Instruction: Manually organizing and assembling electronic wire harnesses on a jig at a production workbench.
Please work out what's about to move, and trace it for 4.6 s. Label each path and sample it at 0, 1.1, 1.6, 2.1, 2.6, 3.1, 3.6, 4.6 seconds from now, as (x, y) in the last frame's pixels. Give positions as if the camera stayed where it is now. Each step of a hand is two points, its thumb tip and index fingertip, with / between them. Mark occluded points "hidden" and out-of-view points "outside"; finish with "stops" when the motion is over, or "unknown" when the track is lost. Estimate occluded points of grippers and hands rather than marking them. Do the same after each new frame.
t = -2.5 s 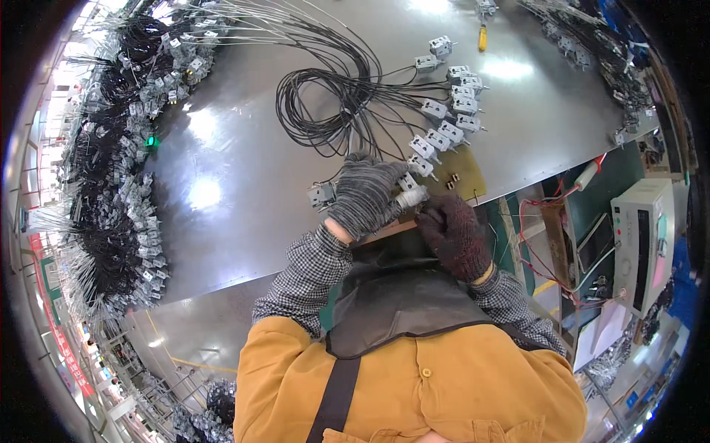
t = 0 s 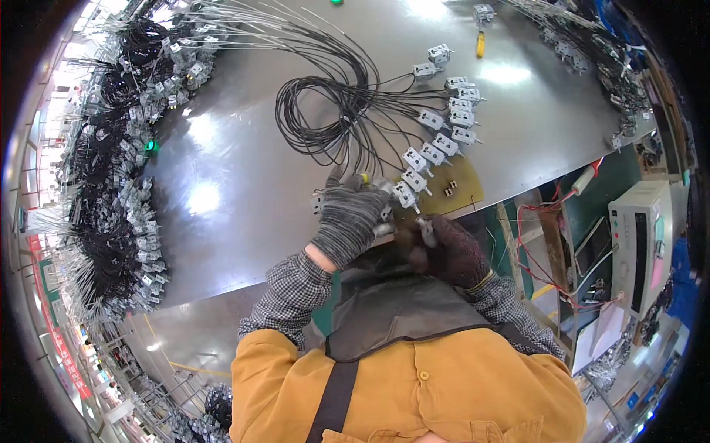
small dark adjusting knob tool: (426, 233) hidden hidden (431, 230) (438, 225) (441, 194) (442, 207) hidden
left hand: (386, 226)/(390, 182) (421, 201)/(406, 177) (427, 215)/(407, 181) (431, 212)/(407, 180) (401, 210)/(389, 173) (405, 210)/(397, 174) (424, 200)/(411, 181) (430, 209)/(410, 184)
right hand: (427, 238)/(414, 224) (426, 225)/(428, 213) (426, 232)/(424, 220) (428, 226)/(430, 216) (446, 213)/(424, 220) (449, 191)/(429, 185) (450, 207)/(446, 197) (431, 227)/(432, 216)

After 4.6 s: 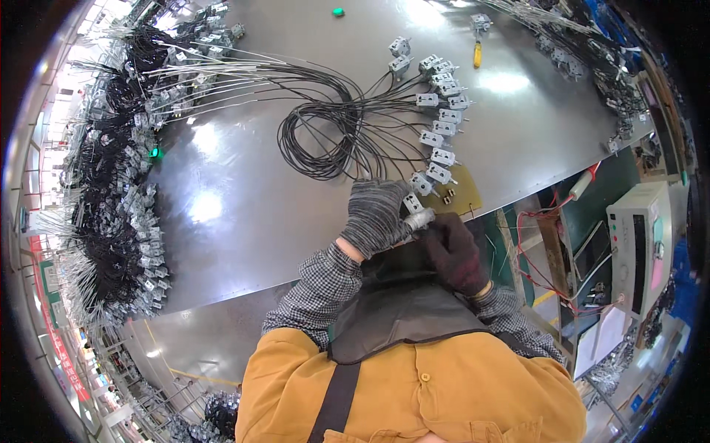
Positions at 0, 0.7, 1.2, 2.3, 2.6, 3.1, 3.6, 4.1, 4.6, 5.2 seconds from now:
small dark adjusting knob tool: hidden (442, 222) (440, 198) hidden hidden hidden hidden (430, 236) (436, 240) (449, 196)
left hand: (427, 217)/(407, 193) (429, 203)/(413, 178) (414, 225)/(403, 199) (423, 206)/(403, 191) (420, 208)/(405, 193) (420, 217)/(407, 194) (422, 216)/(411, 191) (423, 216)/(408, 191) (401, 222)/(394, 176) (409, 205)/(400, 182)
right hand: (428, 235)/(429, 224) (444, 222)/(431, 223) (445, 198)/(430, 192) (437, 225)/(438, 210) (432, 233)/(435, 218) (425, 243)/(428, 224) (426, 241)/(430, 226) (425, 238)/(433, 219) (434, 245)/(424, 230) (455, 196)/(444, 189)

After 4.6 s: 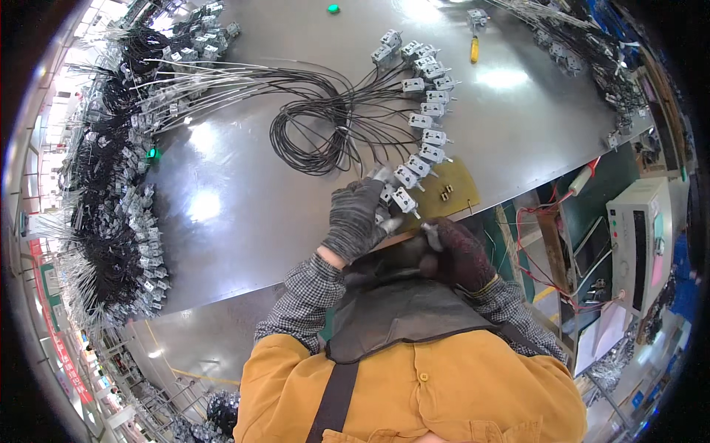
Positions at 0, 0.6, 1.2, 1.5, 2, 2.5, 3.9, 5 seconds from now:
small dark adjusting knob tool: (433, 237) (446, 192) (431, 220) (423, 235) (423, 233) (423, 232) (431, 211) hidden
left hand: (397, 219)/(390, 172) (404, 201)/(395, 178) (417, 204)/(404, 185) (418, 214)/(407, 189) (425, 210)/(405, 186) (423, 207)/(405, 184) (408, 195)/(406, 194) (416, 212)/(408, 203)
right hand: (430, 242)/(420, 227) (451, 192)/(440, 185) (418, 229)/(426, 214) (413, 246)/(416, 225) (420, 238)/(424, 224) (422, 231)/(426, 217) (439, 209)/(435, 200) (413, 240)/(416, 228)

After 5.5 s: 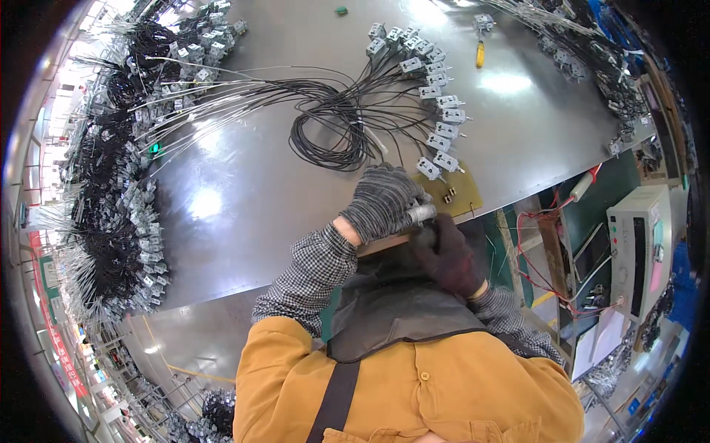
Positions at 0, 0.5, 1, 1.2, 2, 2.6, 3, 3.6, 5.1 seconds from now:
small dark adjusting knob tool: (426, 235) (434, 226) (437, 199) (435, 200) (440, 197) (434, 198) (430, 222) hidden hidden
left hand: (425, 214)/(417, 201) (419, 204)/(414, 177) (388, 212)/(376, 182) (401, 218)/(383, 189) (400, 203)/(393, 190) (405, 202)/(397, 179) (410, 207)/(402, 186) (417, 221)/(406, 192) (331, 189)/(313, 168)
right hand: (422, 237)/(427, 226) (430, 241)/(431, 235) (440, 204)/(426, 195) (442, 199)/(425, 189) (441, 198)/(432, 189) (439, 200)/(430, 192) (430, 227)/(431, 215) (419, 238)/(423, 226) (503, 177)/(499, 165)

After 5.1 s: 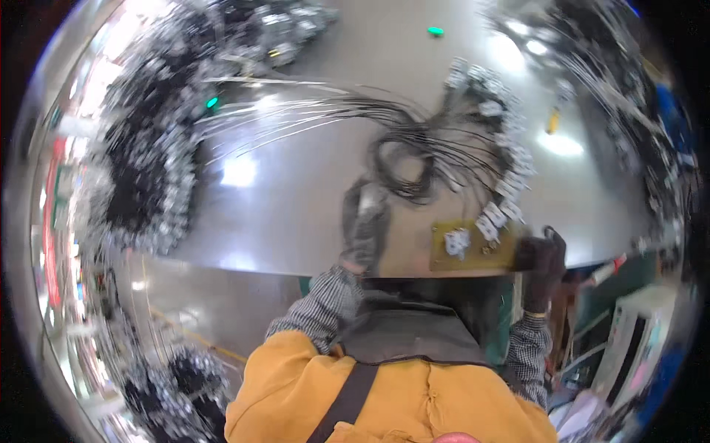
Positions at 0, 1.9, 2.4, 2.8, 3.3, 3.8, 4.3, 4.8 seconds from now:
tightly coiled black wire harness bundle: hidden hidden hidden (671, 171) hidden (670, 157) (606, 152) (575, 150)
coiled black wire harness bundle with white tag: hidden (678, 175) (678, 175) (682, 180) hidden hidden (661, 181) hidden
left hand: (387, 206)/(375, 180) (243, 179)/(230, 171) (230, 201)/(221, 193) (245, 212)/(241, 205) (261, 210)/(259, 199) (484, 158)/(484, 121) (568, 85)/(601, 86) (545, 80)/(555, 89)
right hand: (542, 247)/(542, 234) (526, 239)/(541, 231) (614, 140)/(632, 117) (671, 145)/(673, 142) unknown

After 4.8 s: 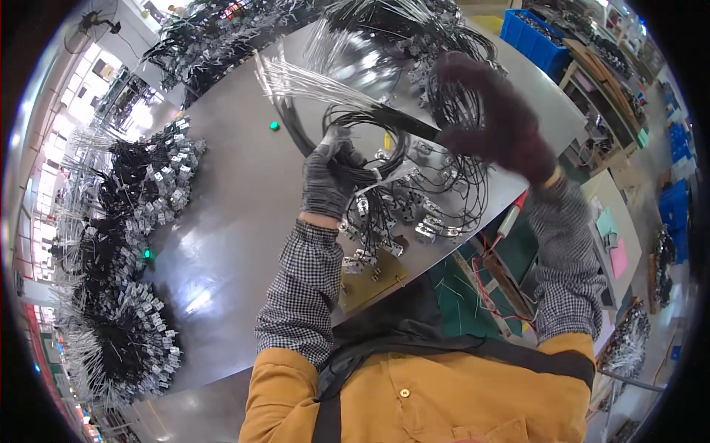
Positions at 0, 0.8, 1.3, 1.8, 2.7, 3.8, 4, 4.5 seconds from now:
tightly coiled black wire harness bundle: (369, 172) (211, 207) (159, 316) (201, 307) (192, 295) (186, 323) stops
coiled black wire harness bundle with white tag: (457, 133) (488, 136) (545, 137) (509, 144) (296, 230) (295, 217) (291, 221) (287, 225)
left hand: (327, 136)/(340, 134) (181, 212)/(174, 201) (145, 317)/(123, 314) (210, 284)/(172, 280) (204, 287)/(197, 278) (325, 286)/(315, 272) stops
right hand: (443, 132)/(443, 72) (477, 94)/(503, 71) (575, 114)/(575, 110) (543, 107)/(548, 91) (345, 163)/(358, 133) (335, 155)/(322, 133) (265, 193)/(252, 177) (289, 208)/(279, 191)

